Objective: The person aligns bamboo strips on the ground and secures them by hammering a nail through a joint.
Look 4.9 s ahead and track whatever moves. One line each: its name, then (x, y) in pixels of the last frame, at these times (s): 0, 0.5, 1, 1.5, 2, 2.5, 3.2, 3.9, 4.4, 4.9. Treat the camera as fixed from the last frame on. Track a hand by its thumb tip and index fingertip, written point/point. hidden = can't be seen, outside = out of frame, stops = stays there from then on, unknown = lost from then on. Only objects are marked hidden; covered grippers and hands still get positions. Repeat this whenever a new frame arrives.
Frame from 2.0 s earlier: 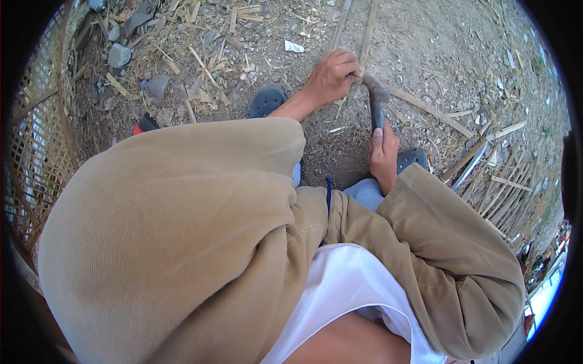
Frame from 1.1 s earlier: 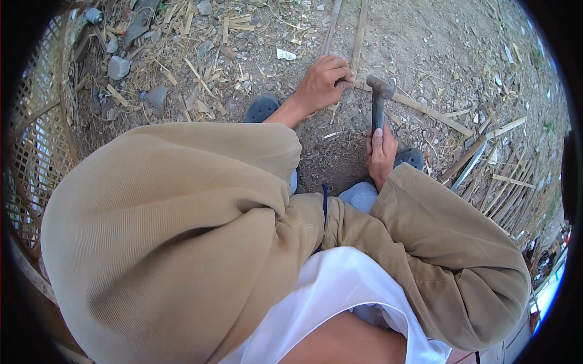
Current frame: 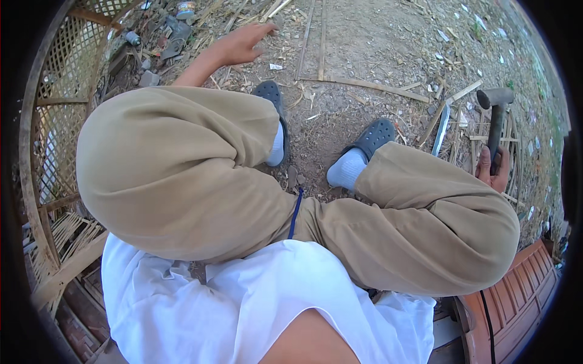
hammer with dark handle: (496, 127) (554, 205) (507, 89) (353, 97) (343, 93) (339, 93) (334, 89) stops
left hand: (258, 51)/(275, 30) (152, 17)/outside (294, 57)/(298, 47) (318, 77)/(319, 72) (321, 79)/(321, 75) (324, 80)/(321, 75) (324, 82)/(322, 76) (322, 82)/(320, 75) (325, 82)/(322, 76) (325, 78)/(321, 75)
right hand: (482, 147)/(486, 146) (562, 208)/(560, 177) (456, 73)/(453, 64) (342, 106)/(344, 113) (336, 103)/(343, 108) (336, 100)/(337, 109) (334, 96)/(333, 107) stops

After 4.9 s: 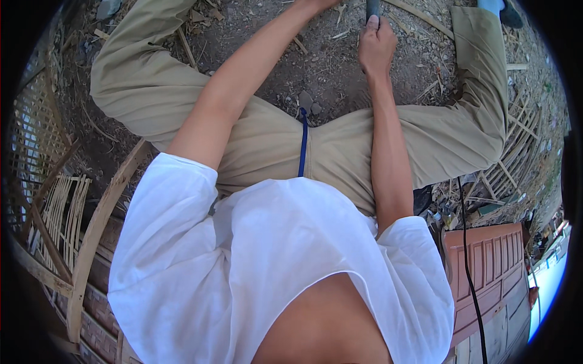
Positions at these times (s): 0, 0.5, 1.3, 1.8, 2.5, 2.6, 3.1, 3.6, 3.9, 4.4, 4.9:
hammer with dark handle: (373, 9) (376, 6) (378, 10) (389, 13) (403, 43) (403, 43) (403, 43) (403, 43) (403, 43) (385, 25) (382, 22)
left hand: outside outside outside outside outside/(143, 341) outside unknown
right hand: (374, 16)/(369, 26) (372, 15)/(368, 24) (379, 19)/(373, 29) (388, 22)/(391, 28) (439, 280)/(439, 260) (408, 352)/(414, 348) outside outside (384, 351)/(396, 341) (382, 30)/(392, 30) (375, 36)/(386, 32)

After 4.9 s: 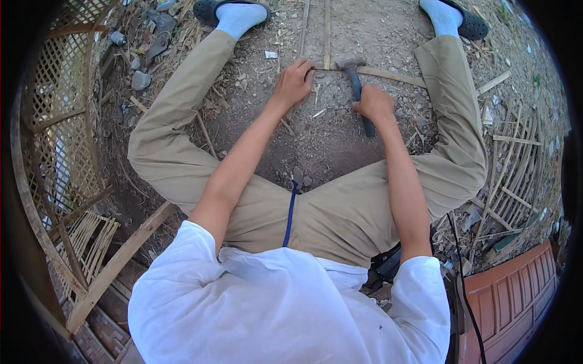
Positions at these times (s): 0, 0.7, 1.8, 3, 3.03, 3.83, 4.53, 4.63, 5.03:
hammer with dark handle: (357, 90) (364, 79) (362, 86) stops
left hand: (311, 71)/(314, 66) (311, 68)/(319, 59) (291, 64)/(293, 56) (313, 98)/(319, 90) (313, 100)/(319, 93) (317, 143)/(337, 137) (286, 132)/(288, 126) (290, 130)/(289, 125) (293, 120)/(289, 119)
right hand: (355, 105)/(365, 98) (367, 87)/(373, 78) (335, 78)/(333, 78) (348, 97)/(337, 87) (346, 94)/(334, 81) (353, 97)/(347, 86) (337, 95)/(335, 90) (339, 96)/(339, 92) (341, 87)/(342, 82)

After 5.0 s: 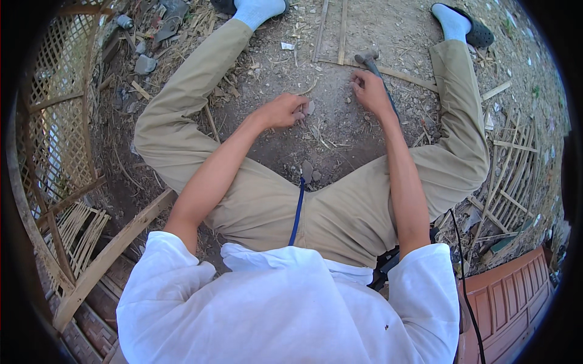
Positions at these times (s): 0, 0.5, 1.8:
left hand: (304, 114)/(300, 113) (294, 92)/(292, 89) (327, 66)/(333, 59)
right hand: (352, 85)/(354, 80) (349, 80)/(350, 75) (357, 62)/(355, 49)

